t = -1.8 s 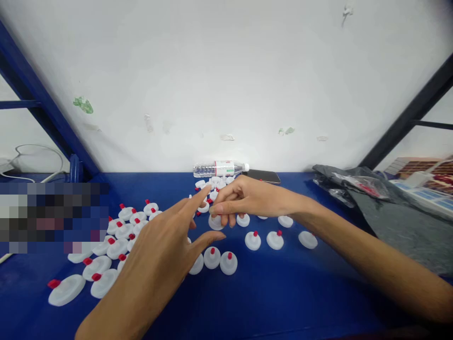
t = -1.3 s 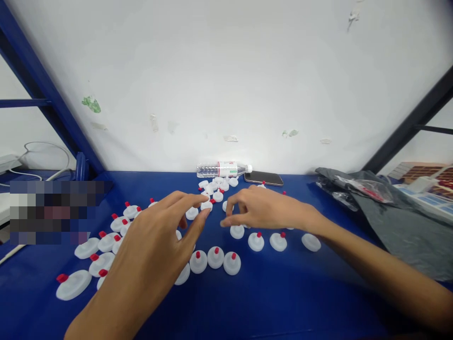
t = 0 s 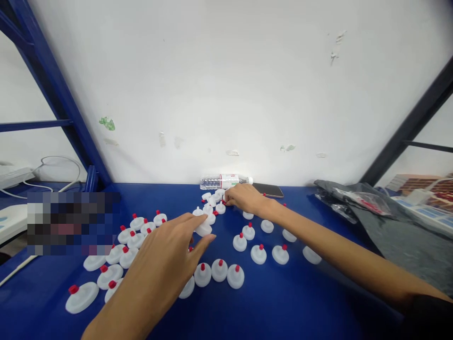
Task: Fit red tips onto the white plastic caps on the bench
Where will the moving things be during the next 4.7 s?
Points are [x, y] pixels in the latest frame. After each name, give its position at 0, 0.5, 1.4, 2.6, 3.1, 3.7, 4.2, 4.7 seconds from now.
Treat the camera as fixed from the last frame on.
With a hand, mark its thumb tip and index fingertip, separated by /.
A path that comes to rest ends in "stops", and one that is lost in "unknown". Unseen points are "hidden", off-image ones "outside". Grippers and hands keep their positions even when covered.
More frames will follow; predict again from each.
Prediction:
white plastic cap: [203, 228] [204, 228] [211, 224] [236, 224] stops
white plastic cap: hidden hidden hidden [221, 204] [199, 212] [200, 221] [206, 220] [220, 229]
small red tip: hidden hidden [216, 209] [237, 216] stops
small red tip: hidden hidden hidden hidden hidden [224, 203] [218, 207] [219, 221]
left hand: [208, 231]/[206, 218] [210, 232]/[207, 220] [217, 226]/[203, 193] [211, 217]/[204, 198] [203, 214]/[198, 203] [206, 225]/[204, 212] [212, 224]/[212, 209] [212, 216]/[199, 200]
right hand: [226, 207]/[226, 200] [229, 205]/[231, 205] [212, 217]/[205, 212] [221, 197]/[224, 200] [228, 201]/[228, 200] [225, 203]/[226, 204] [215, 218]/[213, 212] [221, 226]/[219, 227]

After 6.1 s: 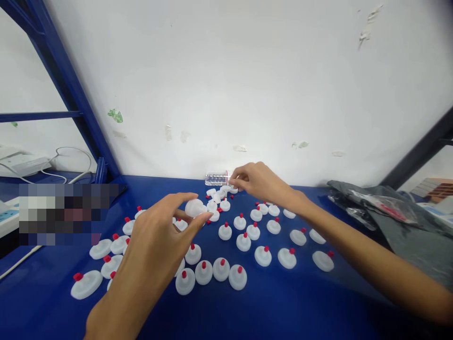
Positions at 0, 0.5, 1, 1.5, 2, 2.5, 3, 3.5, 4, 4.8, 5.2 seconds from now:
white plastic cap: [195, 208] [196, 210] [203, 214] [210, 217] [203, 220] [205, 220] [206, 217] [219, 211] [244, 205] stops
white plastic cap: hidden hidden hidden hidden hidden hidden hidden hidden hidden [235, 187] [210, 202]
small red tip: hidden hidden [217, 206] [217, 212] [209, 221] hidden hidden hidden hidden hidden hidden
left hand: [210, 210]/[197, 197] [204, 216]/[204, 195] [205, 218]/[206, 200] [219, 219]/[224, 212] [212, 219]/[217, 219] [212, 220]/[214, 222] [211, 222]/[215, 208] [223, 218]/[211, 191] [208, 207]/[206, 192] [208, 209]/[209, 200] [209, 209]/[210, 200]
right hand: [228, 183]/[230, 189] [228, 198]/[229, 193] [216, 206]/[214, 209] [215, 221]/[209, 219] [210, 222]/[204, 221] [211, 227]/[205, 220] [213, 220]/[212, 213] [227, 210]/[216, 210] [242, 202]/[241, 206] [236, 183]/[239, 184] [215, 195]/[211, 198]

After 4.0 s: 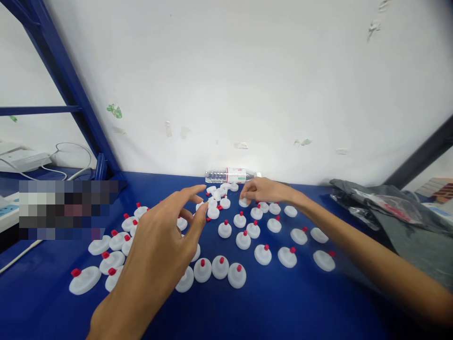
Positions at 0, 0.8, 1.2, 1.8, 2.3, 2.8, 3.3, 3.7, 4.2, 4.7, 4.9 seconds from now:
white plastic cap: hidden [235, 184] [207, 198] [196, 207] [205, 209] [202, 210] [205, 204] [242, 176] [253, 198] stops
small red tip: hidden hidden hidden hidden hidden hidden [210, 190] [236, 193] [252, 194] hidden hidden
left hand: [207, 204]/[205, 189] [207, 206]/[208, 197] [208, 206]/[209, 197] [206, 206]/[205, 198] [208, 210]/[204, 203] [207, 209]/[203, 203] [212, 205]/[202, 197] [207, 197]/[195, 186] [203, 201]/[203, 200] [199, 203]/[204, 204] [201, 203]/[205, 204]
right hand: [242, 200]/[241, 204] [237, 180]/[240, 181] [214, 192]/[210, 196] [227, 210]/[223, 210] [231, 209]/[228, 216] [215, 184]/[207, 180] [207, 202]/[205, 193] [238, 172]/[239, 174] [252, 199]/[252, 194] [227, 190]/[227, 183] [230, 183]/[234, 182]

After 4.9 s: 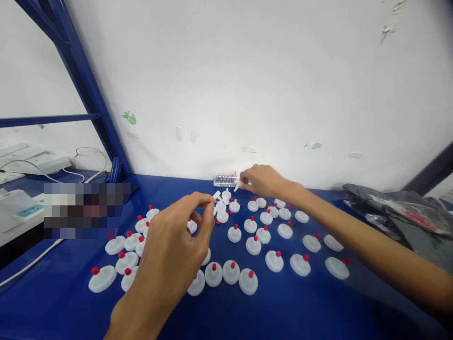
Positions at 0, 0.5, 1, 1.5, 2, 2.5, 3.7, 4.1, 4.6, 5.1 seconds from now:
white plastic cap: [238, 183] [215, 201] [210, 203] [212, 209] [212, 226] [212, 223] [217, 219] [240, 213] [242, 217] [242, 217]
small red tip: hidden hidden hidden hidden hidden [241, 210] [225, 215] [235, 212] [243, 210] [243, 210]
left hand: [214, 207]/[217, 208] [220, 209]/[216, 190] [217, 209]/[210, 194] [216, 212]/[211, 200] [214, 229]/[211, 224] [215, 226]/[210, 220] [225, 218]/[222, 210] [214, 206]/[213, 195] [192, 200]/[193, 193] [194, 201]/[196, 194]
right hand: [239, 187]/[243, 186] [232, 199]/[227, 204] [237, 213]/[232, 212] [242, 204]/[240, 208] [243, 212]/[241, 214] [242, 211]/[245, 214] [227, 223]/[220, 220] [236, 211]/[236, 213] [236, 192]/[238, 196] [228, 184]/[230, 185]

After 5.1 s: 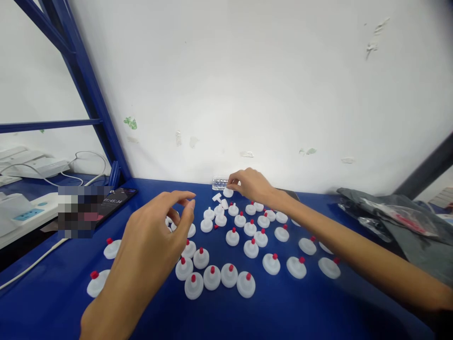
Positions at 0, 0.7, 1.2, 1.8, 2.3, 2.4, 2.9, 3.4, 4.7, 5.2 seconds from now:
white plastic cap: [228, 193] [195, 209] [194, 207] [201, 212] [207, 213] [208, 213] [212, 210] [241, 199] stops
white plastic cap: hidden hidden hidden hidden hidden hidden hidden [218, 197] [180, 196] [169, 194]
small red tip: hidden hidden hidden [232, 192] [219, 200] [220, 202] [223, 198] hidden [242, 195] [242, 195]
left hand: [194, 204]/[196, 198] [205, 210]/[192, 207] [205, 208]/[189, 204] [210, 215]/[197, 208] [214, 216]/[201, 210] [216, 217]/[202, 211] [225, 217]/[207, 207] [205, 199]/[200, 193] [190, 198]/[193, 189] [181, 195]/[174, 181]
right hand: [226, 188]/[228, 189] [229, 200]/[230, 195] [231, 206]/[231, 201] [235, 195]/[233, 196] [223, 210]/[220, 197] [221, 212]/[221, 199] [219, 209]/[215, 203] [236, 194]/[239, 194] [188, 190]/[177, 193] [189, 207]/[189, 200]

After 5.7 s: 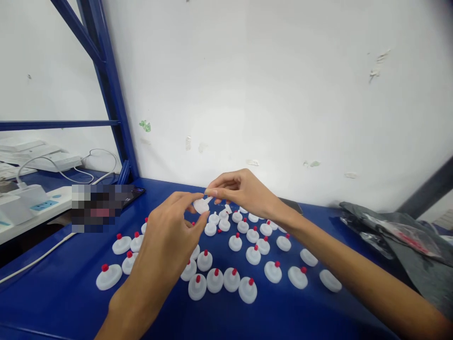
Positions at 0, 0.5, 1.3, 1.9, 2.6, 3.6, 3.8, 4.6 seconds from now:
white plastic cap: [201, 205] [219, 207] [262, 220] [260, 224] stops
white plastic cap: [228, 209] [228, 209] [228, 209] [228, 209] [223, 196] [210, 203] [208, 204] [212, 205]
small red tip: [208, 195] [221, 198] [245, 209] [263, 218] stops
small red tip: hidden hidden hidden hidden hidden [235, 211] [235, 211] [217, 189]
left hand: [206, 208]/[206, 195] [218, 210]/[217, 197] [218, 206]/[219, 198] [218, 205]/[221, 203] [224, 209]/[215, 189] [216, 209]/[215, 201] [214, 209]/[214, 202] [218, 211]/[214, 185]
right hand: [208, 192]/[208, 196] [222, 201]/[221, 202] [253, 220]/[255, 224] [232, 202]/[232, 198] [221, 190]/[218, 194] [234, 214]/[233, 207] [233, 213]/[232, 207] [218, 195]/[215, 194]

